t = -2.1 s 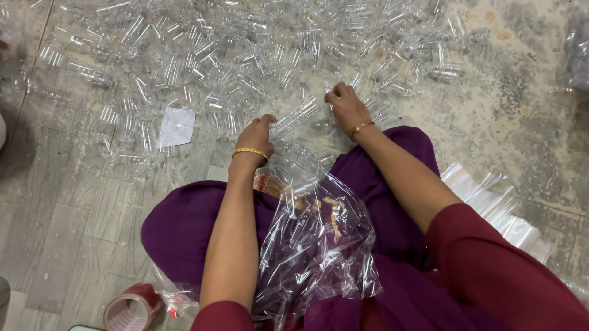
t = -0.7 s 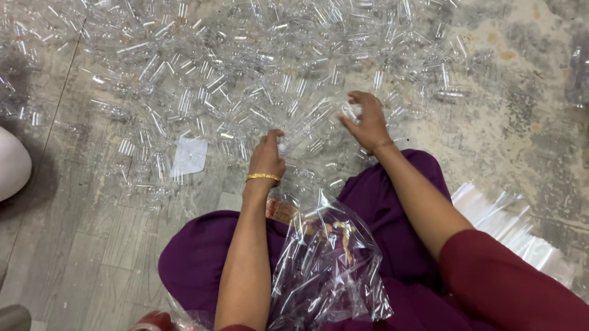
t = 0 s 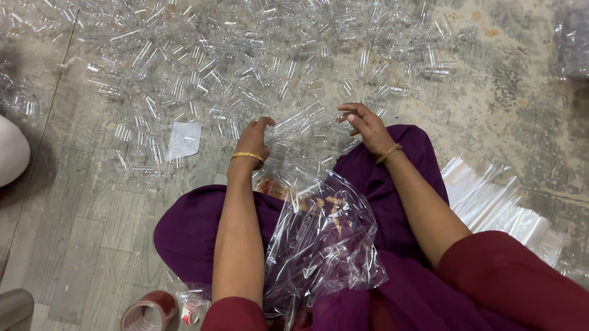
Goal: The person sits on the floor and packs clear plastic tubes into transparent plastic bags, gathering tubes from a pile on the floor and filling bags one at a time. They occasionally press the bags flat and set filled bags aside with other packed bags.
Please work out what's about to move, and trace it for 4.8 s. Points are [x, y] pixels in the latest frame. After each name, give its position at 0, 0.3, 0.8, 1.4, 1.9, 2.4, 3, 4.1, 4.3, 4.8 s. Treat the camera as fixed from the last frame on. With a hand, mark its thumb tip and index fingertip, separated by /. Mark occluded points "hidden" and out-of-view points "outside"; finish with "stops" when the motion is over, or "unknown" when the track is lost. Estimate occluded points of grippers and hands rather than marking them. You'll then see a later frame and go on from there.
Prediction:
stack of clear plastic tubes: [296, 122] [303, 126] [328, 133] [325, 120] [321, 108] [305, 74] [313, 70] [324, 97] [331, 99] [331, 99]
left hand: [259, 147]/[272, 123] [258, 148]/[273, 124] [292, 163]/[301, 138] [271, 154]/[284, 129] [285, 153]/[285, 124] [293, 135]/[282, 104] [313, 141]/[302, 104] [305, 150]/[299, 118] stops
right hand: [350, 117]/[342, 108] [356, 108]/[347, 106] [371, 99]/[360, 100] [377, 99]/[380, 87] [381, 85]/[382, 72] [335, 134]/[337, 111] [311, 143]/[313, 128] [320, 147]/[322, 118] [329, 142]/[338, 103] [337, 136]/[340, 100]

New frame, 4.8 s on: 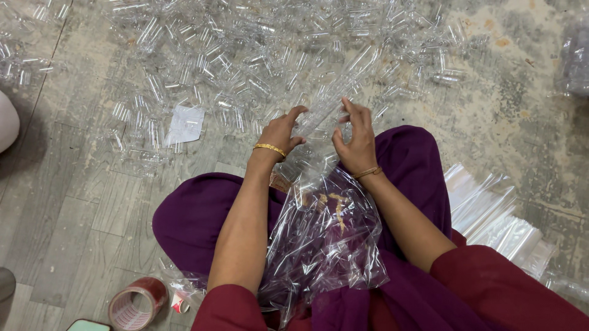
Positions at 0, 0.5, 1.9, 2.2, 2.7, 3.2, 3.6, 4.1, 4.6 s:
transparent plastic bag: [325, 236] [325, 236] [304, 158] [339, 157] [401, 154] [419, 196] [412, 205] [399, 192] [382, 196]
stack of clear plastic tubes: [337, 92] [335, 58] [402, 57] [404, 73] [326, 135] [348, 194] stops
left hand: [305, 142]/[305, 109] [319, 126]/[308, 88] [331, 22]/[326, 28] unknown
right hand: [338, 131]/[344, 94] [331, 134]/[343, 87] [445, 79]/[453, 55] [459, 81]/[462, 54] [348, 179]/[344, 156] [414, 171]/[396, 160] [388, 187]/[369, 175] [463, 226]/[440, 220] [382, 107]/[376, 95]

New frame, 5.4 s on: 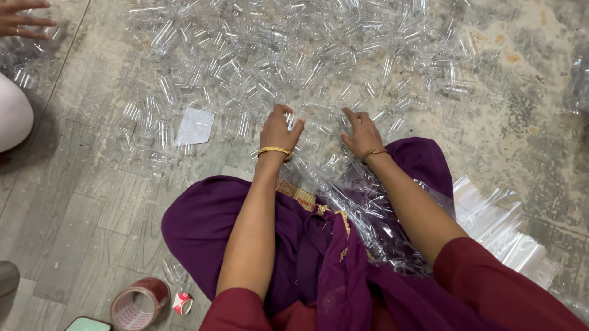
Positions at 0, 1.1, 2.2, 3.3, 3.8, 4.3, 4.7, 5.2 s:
stack of clear plastic tubes: [291, 120] [300, 122] [314, 124] [304, 127] [303, 123] [309, 122] [319, 126] [308, 119]
left hand: [302, 120]/[287, 110] [291, 100]/[300, 108] [322, 141]/[314, 109] [309, 137]/[297, 117] [313, 132]/[300, 110] [303, 139]/[296, 114] [304, 147]/[305, 123] [295, 142]/[291, 117]
right hand: [342, 135]/[343, 110] [354, 124]/[358, 105] [340, 109]/[335, 101] [333, 146]/[330, 135] [320, 182]/[315, 179] [362, 137]/[364, 120] [347, 126]/[338, 103] [358, 142]/[351, 116]

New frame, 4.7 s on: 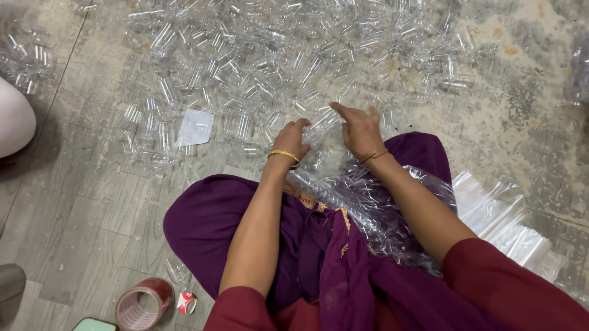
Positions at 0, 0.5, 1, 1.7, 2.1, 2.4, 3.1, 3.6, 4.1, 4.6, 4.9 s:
stack of clear plastic tubes: [320, 124] [308, 118] [322, 117] [313, 117] [319, 122] [321, 112] [318, 119] [305, 115] [314, 94] [280, 58] [304, 65]
left hand: [306, 146]/[306, 121] [296, 141]/[292, 116] [309, 146]/[305, 122] [292, 142]/[292, 119] [291, 145]/[295, 124] [299, 145]/[296, 122] [283, 149]/[289, 128] [276, 148]/[277, 127] [288, 139]/[285, 114] [305, 117]/[291, 92] [310, 120]/[310, 98]
right hand: [348, 124]/[338, 101] [359, 139]/[352, 113] [333, 107]/[341, 83] [377, 123]/[389, 103] [353, 95]/[355, 84] [354, 84]/[346, 86] [351, 97]/[347, 91] [365, 82]/[364, 76] [361, 113]/[370, 94] [315, 138]/[322, 125] [328, 139]/[332, 113]

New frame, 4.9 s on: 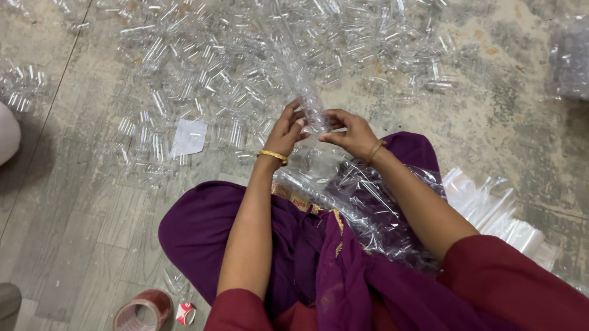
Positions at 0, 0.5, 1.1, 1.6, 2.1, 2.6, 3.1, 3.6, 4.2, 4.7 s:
transparent plastic bag: [373, 207] [394, 202] [415, 204] [405, 204] [391, 213] [387, 208] [377, 211] [367, 209] stops
stack of clear plastic tubes: [294, 69] [420, 86] [529, 243] [380, 202] [335, 194] stops
white paper slip: [189, 138] [189, 138] [189, 138] [189, 138] [189, 138] [189, 138] [189, 138] [226, 130] [267, 131] [247, 133]
left hand: [304, 122]/[302, 100] [359, 123]/[364, 113] [436, 199]/[441, 194] [506, 279]/[527, 249] [235, 100]/[229, 80] [261, 124]/[233, 103] [168, 122]/[127, 122] [222, 141]/[182, 110] [263, 130]/[244, 110] [272, 126]/[267, 100]
right hand: [322, 140]/[324, 114] [415, 141]/[430, 109] [515, 268]/[539, 248] [427, 242]/[412, 217] [455, 231]/[444, 227] [313, 193]/[305, 169] [314, 213]/[301, 196] [313, 211]/[301, 194] [390, 100]/[394, 89] [386, 86]/[403, 63]

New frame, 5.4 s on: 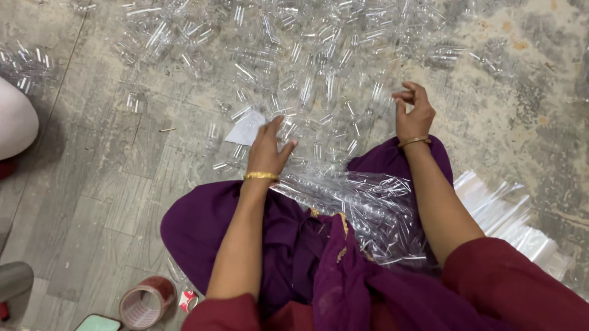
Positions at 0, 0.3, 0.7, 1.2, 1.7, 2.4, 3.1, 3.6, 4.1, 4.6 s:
stack of clear plastic tubes: [287, 129] [293, 119] [318, 132] [309, 127] [282, 109] [295, 120] [209, 78] [243, 114] [256, 113] [308, 127]
left hand: [299, 138]/[279, 108] [308, 126]/[283, 104] [325, 144]/[314, 112] [314, 143]/[302, 111] [288, 126]/[273, 98] [294, 138]/[292, 105] [227, 96]/[202, 66] [246, 132]/[234, 103] [256, 132]/[247, 102] [291, 146]/[290, 123]
right hand: [398, 99]/[404, 83] [399, 98]/[405, 85] [337, 125]/[334, 115] [348, 106]/[348, 100] [313, 128]/[310, 119] [328, 99]/[321, 100] [352, 140]/[343, 121] [348, 137]/[347, 118] [358, 130]/[356, 111] [332, 113]/[328, 105]

